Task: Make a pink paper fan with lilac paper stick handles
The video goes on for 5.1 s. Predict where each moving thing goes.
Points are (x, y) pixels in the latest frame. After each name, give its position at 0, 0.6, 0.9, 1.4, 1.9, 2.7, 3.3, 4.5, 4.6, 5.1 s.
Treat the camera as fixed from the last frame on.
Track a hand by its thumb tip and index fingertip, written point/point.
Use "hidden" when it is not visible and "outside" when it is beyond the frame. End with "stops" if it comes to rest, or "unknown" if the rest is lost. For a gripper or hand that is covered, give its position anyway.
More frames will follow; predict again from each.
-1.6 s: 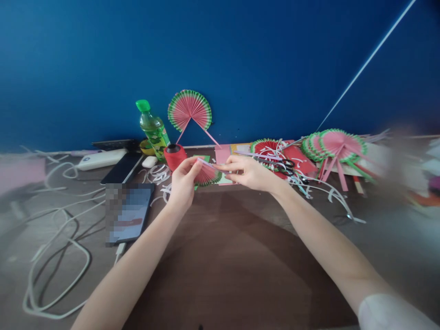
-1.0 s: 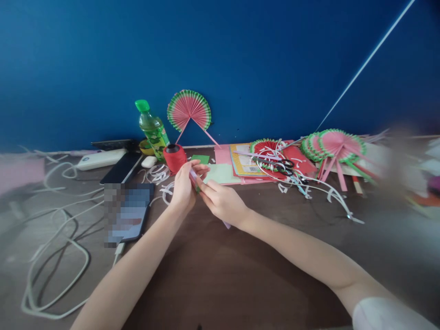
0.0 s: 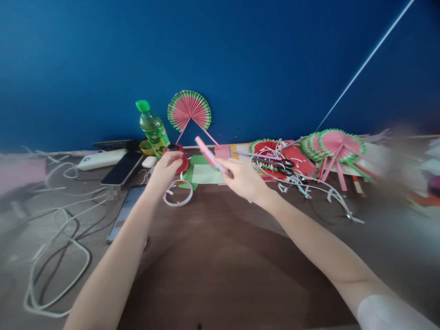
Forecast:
pink pleated paper fan with lilac handle: (210, 155) (232, 158) stops
white double-sided tape roll: (178, 192) (186, 188) (193, 174) (196, 172) (201, 172) (196, 186) (197, 184) (201, 169) (201, 168) (194, 174)
white strip of double-sided tape: hidden hidden hidden hidden hidden (220, 172) (220, 169) (213, 185) (211, 183) (272, 148)
left hand: (182, 160)/(184, 154) (186, 200)/(185, 197) (180, 179)/(182, 175) (183, 174)/(186, 173) (188, 176)/(197, 177) (200, 187)/(201, 195) (203, 180)/(197, 193) unknown
right hand: (225, 172)/(211, 160) (248, 171)/(241, 170) (230, 166)/(223, 162) (217, 187)/(207, 179) (219, 180)/(213, 180) (231, 166)/(235, 172) (234, 160)/(235, 164) (226, 197)/(237, 201) (227, 200)/(238, 205) (269, 134)/(272, 144)

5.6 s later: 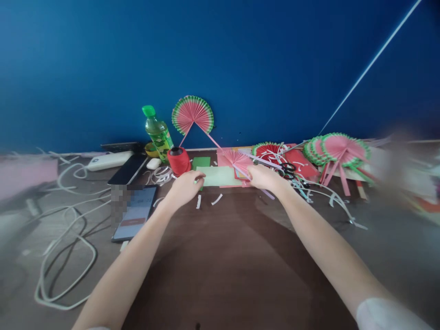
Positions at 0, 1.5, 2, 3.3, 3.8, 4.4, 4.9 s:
pink pleated paper fan with lilac handle: (234, 160) (207, 157) (215, 171) (224, 169) (226, 170) (226, 173) (224, 169)
white double-sided tape roll: (197, 180) (183, 182) stops
white strip of double-sided tape: hidden (250, 164) (250, 167) (249, 180) (250, 185) stops
left hand: (203, 180)/(206, 179) (202, 153)/(204, 148) (215, 156)/(214, 161) (241, 174)/(230, 169) (242, 176)/(230, 169) (234, 171)/(228, 169) (237, 173)/(230, 169)
right hand: (251, 182)/(251, 179) (246, 171)/(246, 151) (244, 161)/(246, 155) (235, 175)/(238, 171) (234, 177)/(236, 172) (240, 178)/(240, 164) (234, 168)/(238, 160)

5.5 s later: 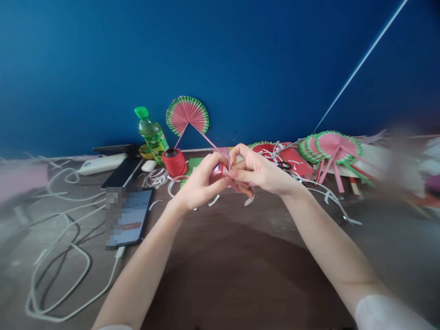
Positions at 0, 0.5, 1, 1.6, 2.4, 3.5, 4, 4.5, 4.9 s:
pink pleated paper fan with lilac handle: (220, 173) (223, 174) (220, 174) (214, 172) (209, 172) (208, 177) (214, 185) (219, 183) (221, 185)
white strip of double-sided tape: (249, 188) (249, 190) (242, 189) (239, 186) (230, 194) (220, 192) (224, 196) (227, 196) (230, 200)
left hand: (233, 177)/(227, 173) (236, 177)/(227, 175) (215, 160)/(213, 166) (209, 156)/(208, 164) (197, 148)/(204, 156) (206, 150)/(209, 157) (207, 156)/(216, 147) (227, 172)/(234, 153) (230, 173)/(239, 155)
right hand: (228, 172)/(236, 166) (227, 174)/(235, 168) (226, 175)/(235, 166) (224, 178)/(231, 169) (209, 174)/(220, 172) (210, 184)/(220, 184) (219, 187)/(220, 185) (224, 166)/(222, 167) (225, 166)/(224, 169)

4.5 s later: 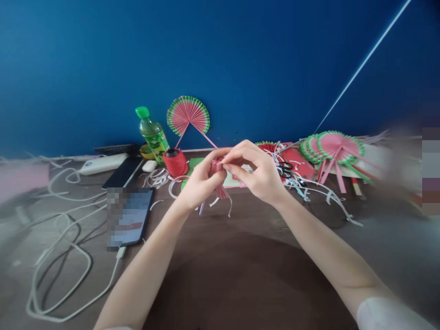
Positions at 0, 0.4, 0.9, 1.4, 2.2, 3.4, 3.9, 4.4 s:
pink pleated paper fan with lilac handle: (220, 183) (223, 186) (224, 187) (224, 190) (222, 193) (226, 188) (226, 192) (226, 191)
white strip of double-sided tape: (228, 197) (232, 201) (233, 204) (230, 205) (226, 209) (228, 214) (231, 215) (232, 215)
left hand: (228, 172)/(236, 154) (231, 174)/(240, 155) (232, 176)/(241, 154) (233, 180)/(244, 153) (232, 186)/(247, 152) (237, 192)/(237, 138) (238, 193)/(239, 136) (238, 194)/(242, 136)
right hand: (226, 166)/(224, 168) (227, 167)/(225, 169) (228, 168)/(231, 170) (229, 170)/(232, 172) (232, 173)/(234, 179) (231, 178)/(237, 182) (233, 176)/(233, 185) (235, 176)/(237, 184)

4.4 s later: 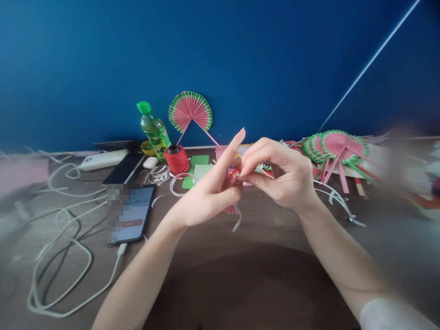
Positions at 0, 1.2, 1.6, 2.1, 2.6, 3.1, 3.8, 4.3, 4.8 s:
pink pleated paper fan with lilac handle: (232, 189) (229, 193) (228, 193) (225, 195) (221, 201) (225, 196) (224, 188) (225, 193) (225, 195)
white strip of double-sided tape: (238, 214) (235, 212) (236, 210) (229, 211) (225, 216) (233, 212) (232, 206) (234, 210) (233, 214)
left hand: (244, 192)/(249, 131) (240, 190)/(245, 137) (239, 182)/(239, 137) (239, 188)/(246, 143) (240, 181)/(248, 148) (238, 179)/(236, 136) (232, 172)/(228, 137) (234, 181)/(233, 137) (236, 181)/(235, 140)
right hand: (242, 173)/(244, 181) (241, 172)/(242, 183) (239, 171)/(242, 180) (234, 174)/(240, 177) (229, 174)/(234, 170) (236, 175)/(236, 178) (231, 167)/(227, 167) (233, 171)/(235, 174) (235, 172)/(236, 176)

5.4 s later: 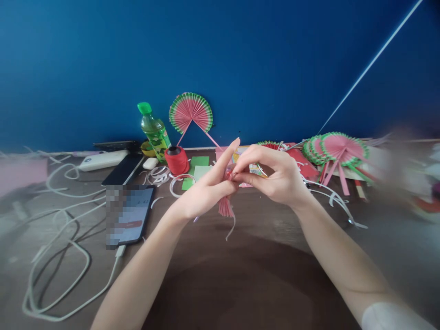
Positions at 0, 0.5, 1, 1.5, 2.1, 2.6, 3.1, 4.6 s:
pink pleated paper fan with lilac handle: (226, 199) (227, 200) (228, 175) (226, 165) (226, 165) (229, 165) (231, 167) (196, 158)
white strip of double-sided tape: (233, 216) (234, 217) (235, 205) hidden hidden hidden hidden (263, 157)
left hand: (236, 187)/(239, 141) (238, 189)/(241, 140) (237, 176)/(227, 126) (237, 164)/(231, 123) (236, 167)/(225, 118) (243, 166)/(231, 121) (244, 171)/(245, 129) (187, 142)/(186, 126)
right hand: (236, 176)/(237, 178) (238, 178)/(241, 181) (237, 171)/(236, 168) (234, 166)/(228, 170) (235, 166)/(229, 171) (237, 164)/(234, 168) (238, 165)/(237, 172) (266, 148)/(264, 151)

